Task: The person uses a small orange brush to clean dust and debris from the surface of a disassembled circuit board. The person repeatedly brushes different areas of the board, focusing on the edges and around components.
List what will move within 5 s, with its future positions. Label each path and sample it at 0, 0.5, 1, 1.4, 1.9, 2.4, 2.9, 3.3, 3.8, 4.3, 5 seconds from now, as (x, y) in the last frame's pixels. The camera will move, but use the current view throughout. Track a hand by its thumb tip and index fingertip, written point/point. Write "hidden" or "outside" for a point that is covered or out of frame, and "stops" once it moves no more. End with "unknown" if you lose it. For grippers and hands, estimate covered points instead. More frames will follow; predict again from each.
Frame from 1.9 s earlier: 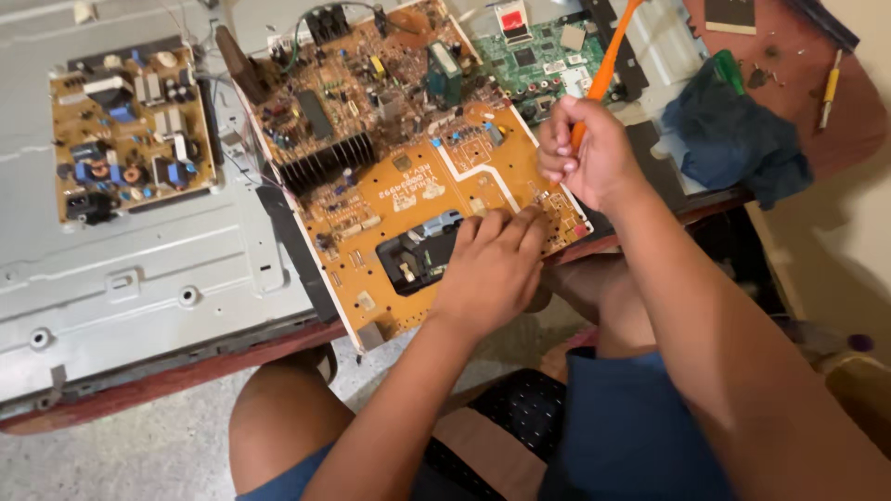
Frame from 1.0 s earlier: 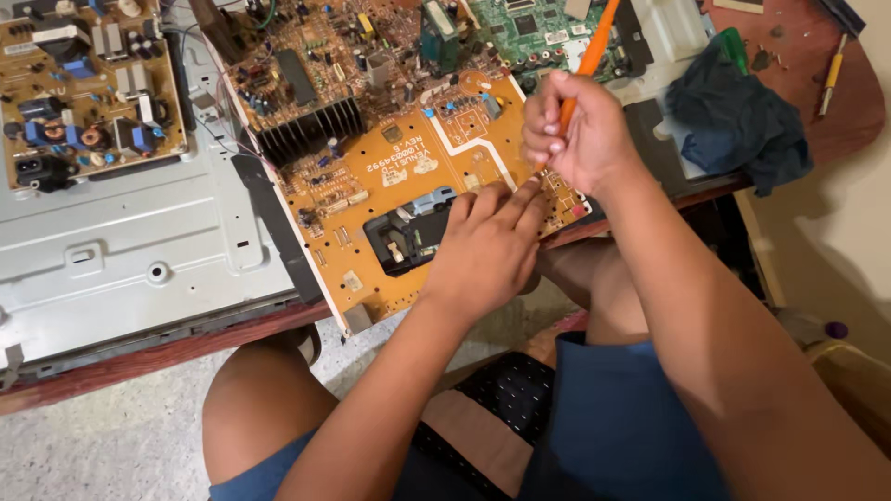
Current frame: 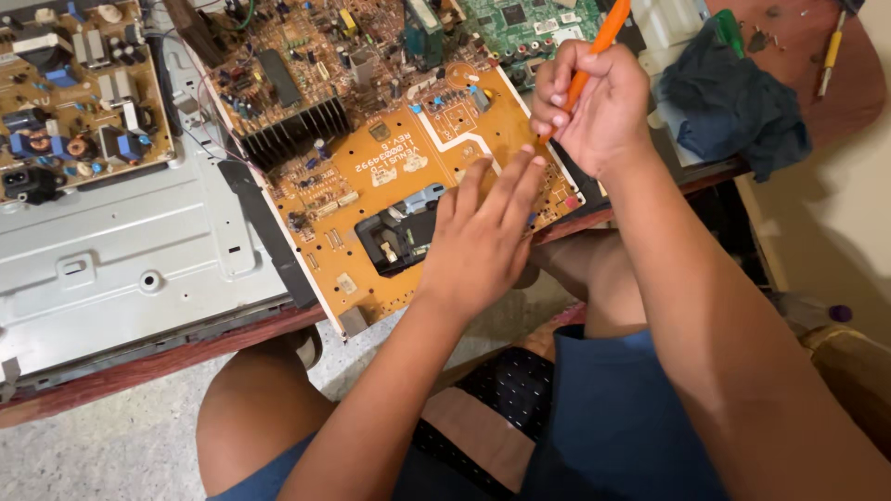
orange toothbrush: (600, 49) (621, 44) (622, 60) (617, 114) (572, 138) (554, 161) (545, 153) (544, 151) (540, 146) (551, 152) (535, 147)
right hand: (592, 57)/(572, 88) (601, 66)/(589, 60) (630, 75)/(629, 43) (617, 130)/(624, 112) (582, 164)/(581, 166) (555, 189)/(570, 185) (558, 185)/(567, 170) (555, 182)/(566, 167) (558, 173)/(566, 163) (571, 183)/(577, 175) (548, 177)/(554, 172)

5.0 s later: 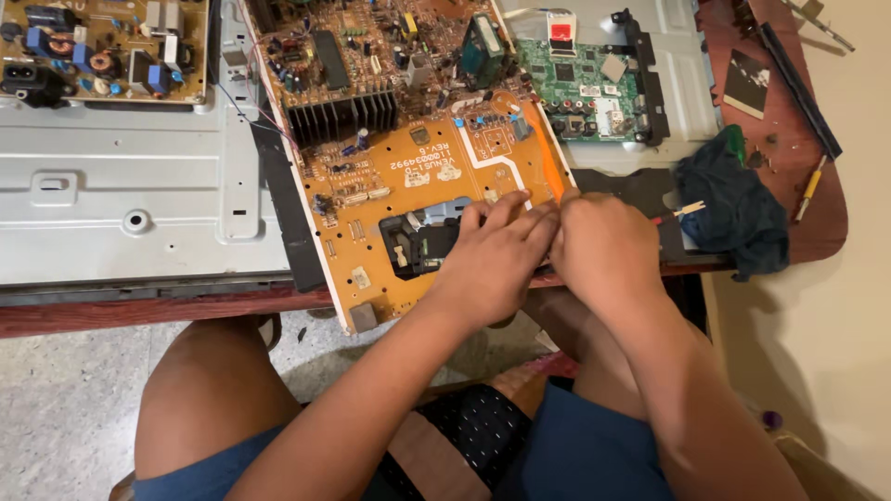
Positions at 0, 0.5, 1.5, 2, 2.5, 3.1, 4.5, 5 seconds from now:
orange toothbrush: (561, 193) (560, 192) (560, 195) (570, 199) (716, 99) (589, 164) (544, 201) (542, 191)
left hand: (520, 266)/(552, 213) (517, 267)/(552, 208) (516, 275)/(552, 210) (532, 284)/(558, 218) (524, 270)/(529, 237) (521, 291)/(528, 259) (531, 298)/(532, 283) (530, 300)/(531, 287)
right hand: (567, 223)/(573, 221) (566, 216)/(572, 209) (565, 225)/(575, 220) (569, 222)/(582, 220) (663, 130)/(680, 116) (607, 178)/(601, 173) (545, 223)/(554, 229) (540, 209)/(533, 214)

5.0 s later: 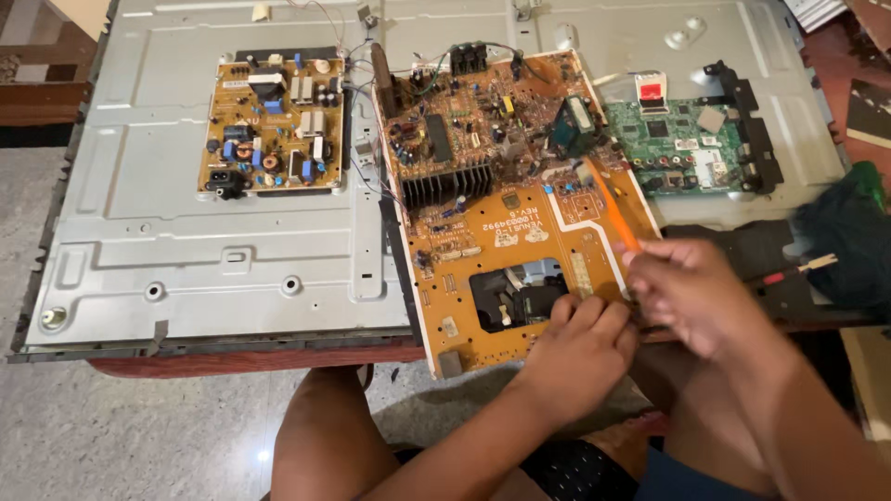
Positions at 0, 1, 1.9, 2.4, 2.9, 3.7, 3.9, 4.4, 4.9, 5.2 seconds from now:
orange toothbrush: (631, 244) (654, 237) (662, 226) (658, 226) (658, 224) (693, 176) (694, 158) (678, 160) (676, 165) (667, 154)
left hand: (621, 357)/(622, 342) (618, 358)/(628, 335) (616, 352)/(625, 327) (615, 352)/(624, 329) (614, 350)/(625, 329) (617, 352)/(627, 329) (616, 352)/(629, 328) (626, 347)/(636, 325) stops
right hand: (629, 261)/(621, 266) (651, 253)/(651, 245) (669, 250)/(665, 230) (658, 247)/(662, 243) (654, 247)/(643, 247) (690, 180)/(703, 182) (693, 162)/(700, 160) (666, 169)/(674, 156) (660, 172)/(672, 163) (664, 159)/(676, 160)

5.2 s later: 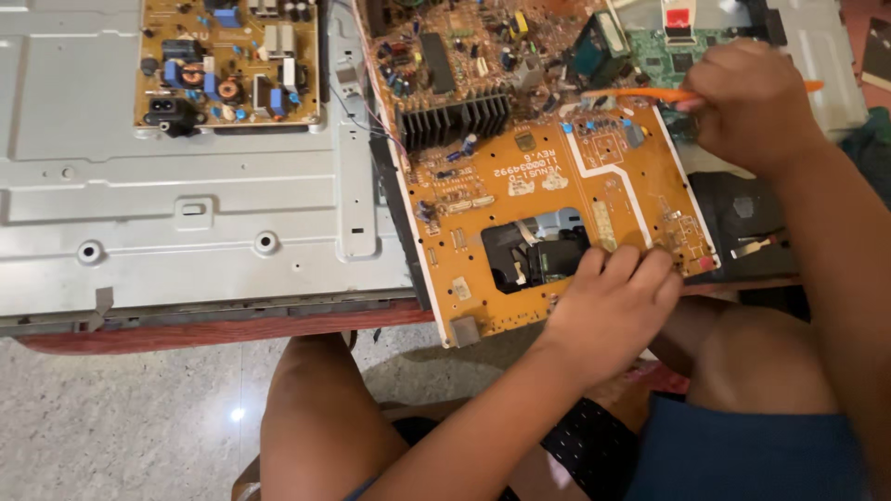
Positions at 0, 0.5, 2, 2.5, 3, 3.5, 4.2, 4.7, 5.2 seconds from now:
orange toothbrush: (696, 95) (691, 107) (693, 109) (690, 80) (693, 92) (699, 93) (688, 109) (692, 128) (662, 151)
left hand: (649, 306)/(661, 282) (651, 309)/(664, 285) (651, 308)/(663, 285) (651, 309)/(662, 284) (649, 309)/(661, 285) (644, 299)/(660, 270) (655, 283)/(654, 268) (656, 283)/(652, 262) (649, 292)/(655, 262)
right hand: (690, 101)/(706, 102) (673, 116)/(661, 93) (670, 106)/(675, 112) (685, 87)/(668, 93) (680, 102)/(672, 102) (688, 107)/(671, 103) (663, 116)/(657, 107) (661, 133)/(655, 111) (646, 187)/(641, 165)

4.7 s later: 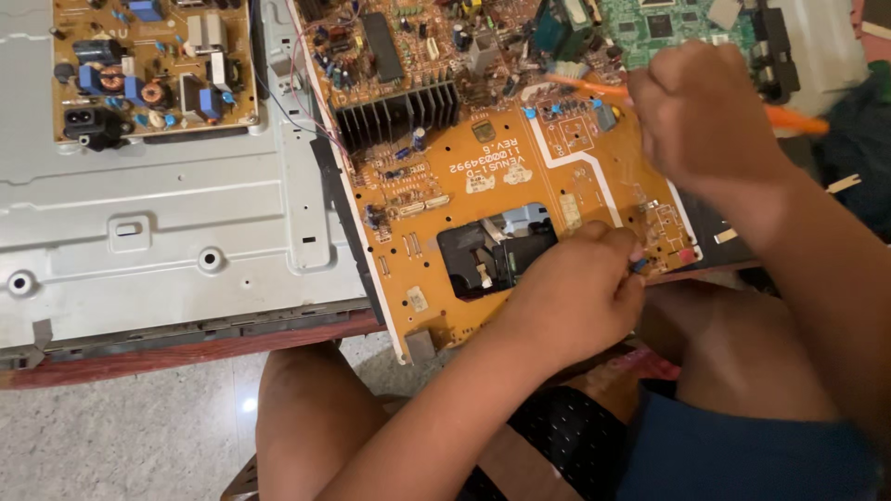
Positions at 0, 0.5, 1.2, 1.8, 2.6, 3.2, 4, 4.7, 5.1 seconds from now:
orange toothbrush: (675, 100) (642, 129) (655, 141) (629, 167) (631, 159) (655, 148) (717, 166) (684, 192) (658, 167)
left hand: (636, 281)/(631, 256) (629, 289)/(635, 255) (661, 300)/(651, 270) (654, 300)/(658, 253) (647, 300)/(658, 256) (644, 302)/(654, 257) (633, 306)/(666, 269) (644, 302)/(662, 279) (646, 300)/(655, 286)
right hand: (640, 107)/(633, 82) (625, 171)/(619, 146) (650, 154)/(628, 115) (633, 178)/(614, 149) (626, 163)/(619, 147) (643, 153)/(643, 128) (721, 185)/(716, 150) (705, 209)/(689, 195) (651, 180)/(656, 156)

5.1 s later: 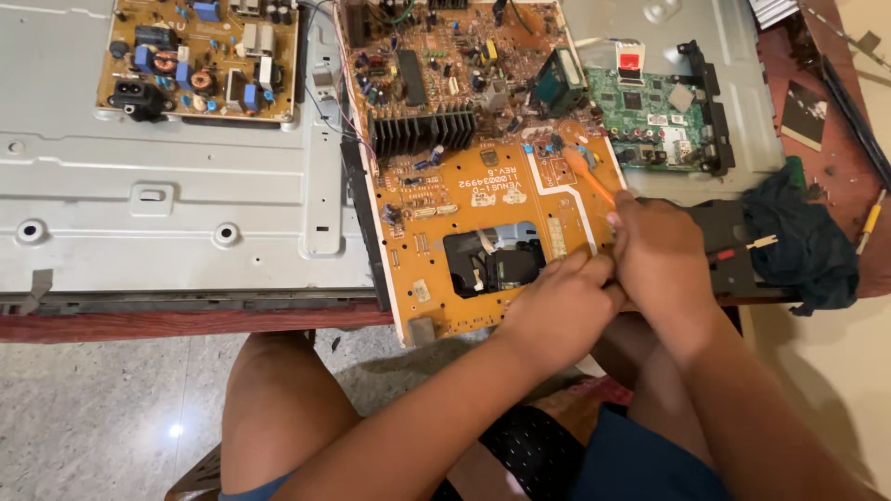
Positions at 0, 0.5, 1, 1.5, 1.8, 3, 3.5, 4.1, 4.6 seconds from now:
orange toothbrush: (620, 210) (639, 198) (627, 202) (630, 200) (641, 227) (618, 191) (626, 200) (627, 203) (624, 192)
left hand: (607, 315)/(614, 307) (600, 315)/(612, 304) (600, 312)/(615, 295) (601, 316)/(615, 295) (602, 315)/(614, 297) (588, 320)/(610, 292) (584, 319)/(607, 290) (586, 326)/(612, 294) (607, 311)/(620, 280)
right hand: (613, 220)/(618, 202) (637, 204)/(637, 198) (623, 209)/(628, 210) (622, 204)/(629, 213) (634, 234)/(644, 245) (604, 193)/(615, 207) (617, 199)/(626, 215) (619, 203)/(623, 217) (612, 193)/(619, 207)

